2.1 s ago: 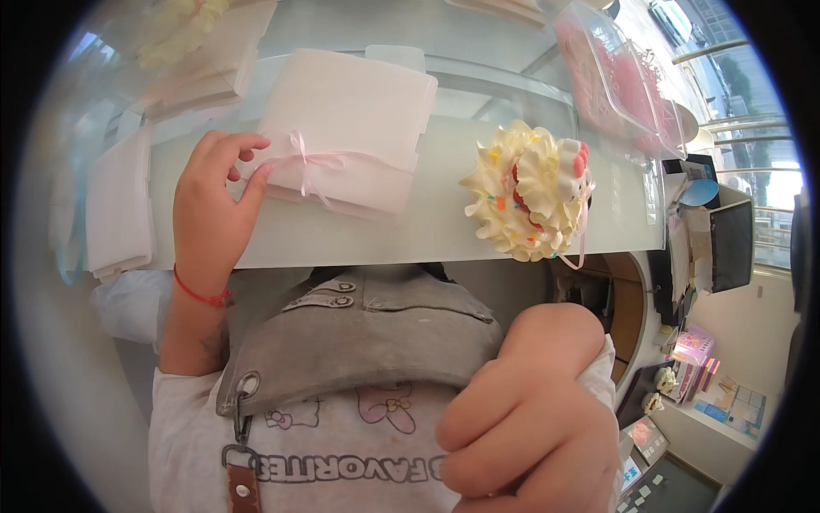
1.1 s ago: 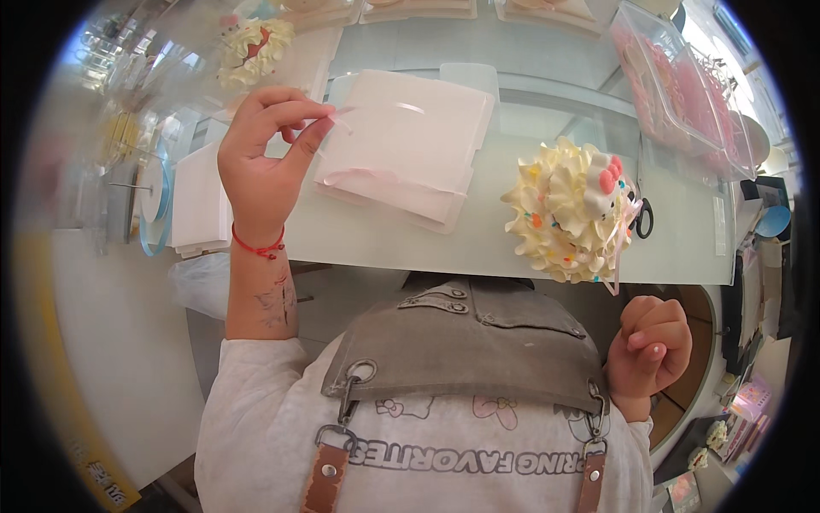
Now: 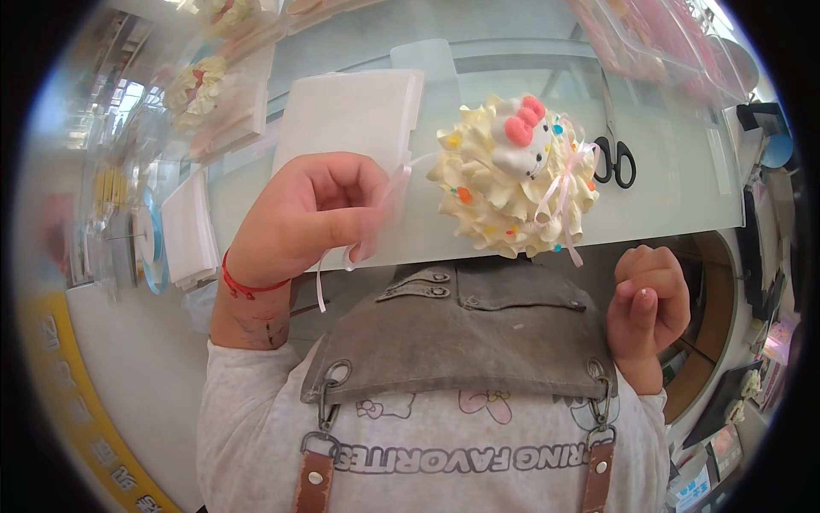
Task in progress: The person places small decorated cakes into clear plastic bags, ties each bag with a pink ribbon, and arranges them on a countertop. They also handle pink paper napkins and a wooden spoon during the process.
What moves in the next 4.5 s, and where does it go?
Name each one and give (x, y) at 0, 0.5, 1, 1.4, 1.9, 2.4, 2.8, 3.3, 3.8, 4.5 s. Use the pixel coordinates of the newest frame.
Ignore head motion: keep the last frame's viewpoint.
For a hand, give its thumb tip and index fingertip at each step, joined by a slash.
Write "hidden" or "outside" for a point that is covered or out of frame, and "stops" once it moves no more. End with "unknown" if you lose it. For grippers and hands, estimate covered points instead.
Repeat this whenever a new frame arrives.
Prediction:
pink ribbon bow: (384, 205) (415, 239) (487, 192) (497, 193) (482, 174) (505, 175) (509, 180) (502, 162) (476, 188) (476, 188)
left hand: (383, 222)/(373, 214) (393, 233)/(408, 210) (437, 180)/(465, 164) (435, 182)/(478, 164) (367, 164)/(376, 155) (448, 208)/(485, 153) (446, 216)/(483, 156) (393, 214)/(414, 157) (379, 231)/(396, 189) (380, 225)/(399, 195)
right hand: (642, 291)/(628, 288) (630, 297)/(618, 293) (635, 312)/(622, 303) (640, 315)/(624, 307) (554, 291)/(588, 258) (526, 277)/(517, 257) (512, 267)/(511, 247) (518, 271)/(526, 258) (517, 305)/(518, 292) (538, 291)/(536, 270)

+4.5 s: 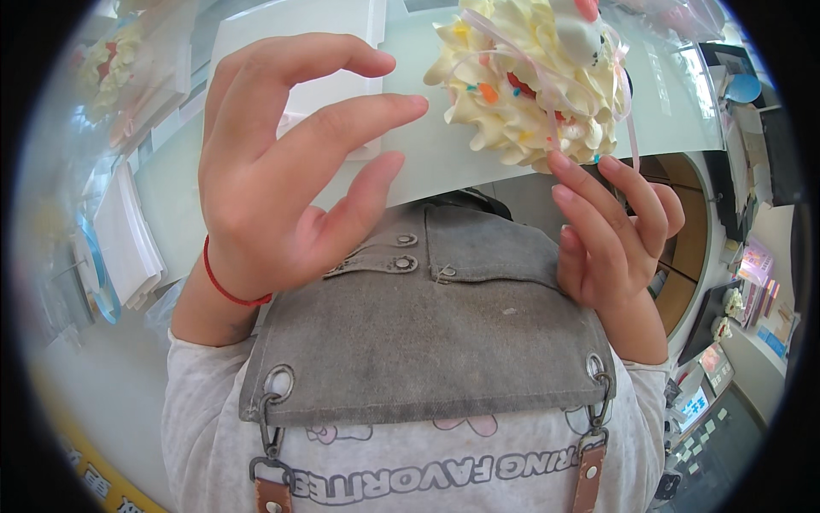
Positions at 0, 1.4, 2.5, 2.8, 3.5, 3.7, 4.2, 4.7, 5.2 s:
pink ribbon bow: (287, 121) (264, 129) (207, 122) outside outside outside outside hidden hidden
left hand: (366, 150)/(394, 100) (238, 148)/(232, 126) (186, 124)/(178, 107) unknown
right hand: (573, 215)/(568, 189) (661, 506)/outside (691, 234)/(687, 226) (700, 220)/(697, 217) (693, 205)/(692, 203) (692, 201)/(690, 196) (686, 203)/(685, 200) (704, 222)/(711, 212) unknown

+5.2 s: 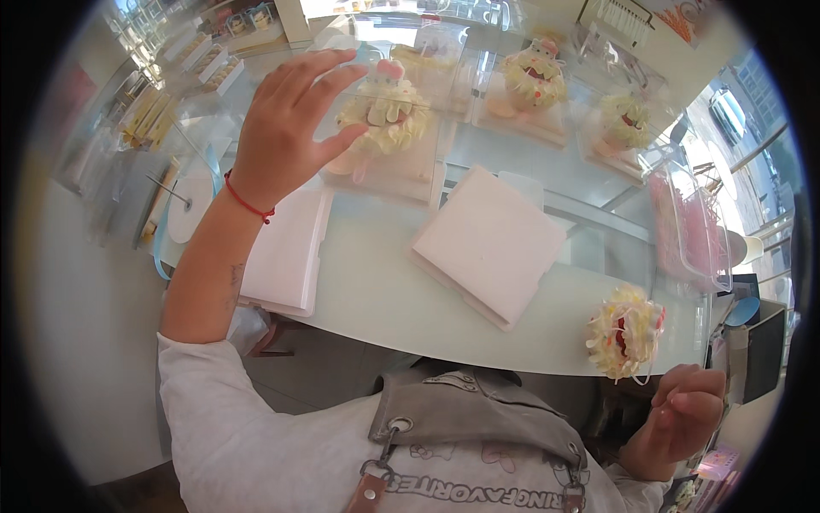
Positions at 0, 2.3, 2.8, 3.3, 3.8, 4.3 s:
bunch of pink ribbon bows: hidden (715, 242) (765, 217) (732, 232) (734, 185) (509, 236)
left hand: (350, 118)/(360, 73) (128, 235)/(144, 234) (162, 253)/(171, 250) (184, 255)/(192, 250) (242, 271)/(242, 264) (241, 240)/(233, 224)
right hand: (657, 417)/(673, 393) (706, 236)/(706, 234) (768, 196)/(769, 196) (735, 221)/(732, 222) (743, 145)/(735, 140) (518, 186)/(523, 186)

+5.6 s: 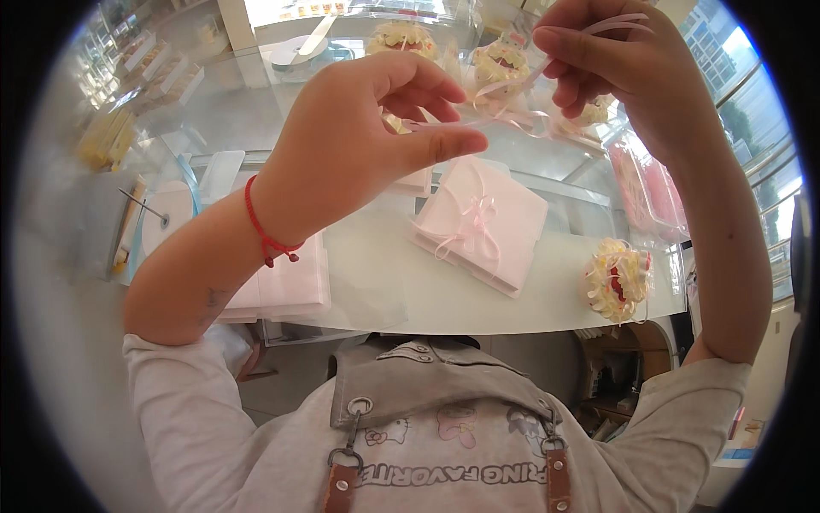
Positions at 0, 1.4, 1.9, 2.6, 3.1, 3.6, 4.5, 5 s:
pink ribbon bow: (533, 77) (349, 122) (344, 98) (312, 32) outside (414, 1) (389, 56) (391, 58)
left hand: (457, 137)/(448, 98) (285, 139)/(295, 139) (278, 119)/(296, 117) (256, 89)/(265, 100) (191, 139)/(197, 136) (203, 135)/(208, 132) (229, 158)/(233, 160) (230, 161)/(234, 164)
right hand: (546, 8)/(555, 23) (382, 138)/(413, 99) (393, 369)/(410, 324) outside outside outside (392, 48)/(403, 51) (387, 55)/(399, 58)

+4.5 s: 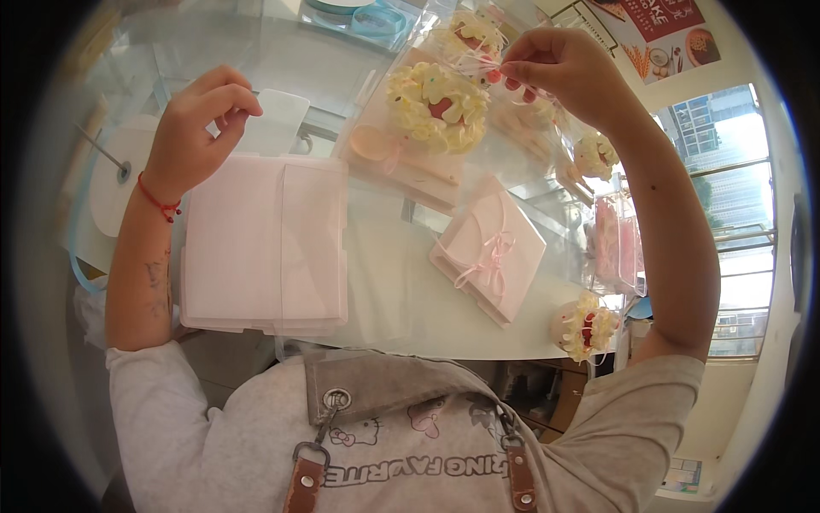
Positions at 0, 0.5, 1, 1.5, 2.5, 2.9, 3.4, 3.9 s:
pink ribbon bow: (495, 67) (506, 76) (543, 91) (519, 81) (521, 43) (481, 69) (482, 83) (482, 85)
right hand: (507, 63)/(509, 68) (507, 72)/(510, 79) (553, 85)/(555, 84) (532, 73)/(534, 71) (533, 41)/(535, 43) (487, 70)/(492, 70) (477, 77)/(512, 85) (477, 86)/(513, 88)

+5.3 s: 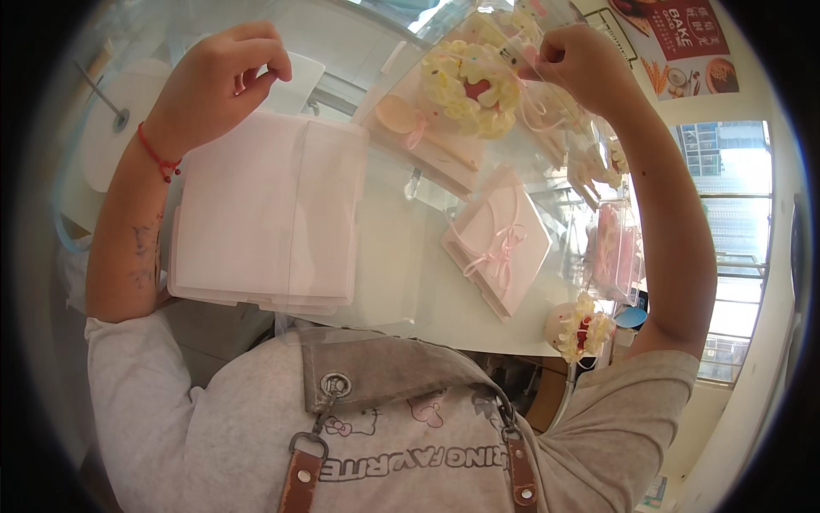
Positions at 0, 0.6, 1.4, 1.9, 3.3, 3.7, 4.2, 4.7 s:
pink ribbon bow: (525, 80) (537, 104) stops
pink ribbon bow: hidden (513, 245) (514, 247) (664, 189) (532, 21) hidden hidden hidden
left hand: (261, 70)/(266, 79) (251, 62)/(259, 66) (247, 59)/(262, 61) (247, 75)/(258, 78) (235, 79)/(240, 80) stops
right hand: (530, 60)/(566, 68) (525, 276)/(529, 271) (523, 251)/(526, 247) (654, 194)/(662, 184) (526, 24)/(526, 17) (512, 26)/(520, 20) (509, 29)/(515, 24) (522, 31)/(509, 28)

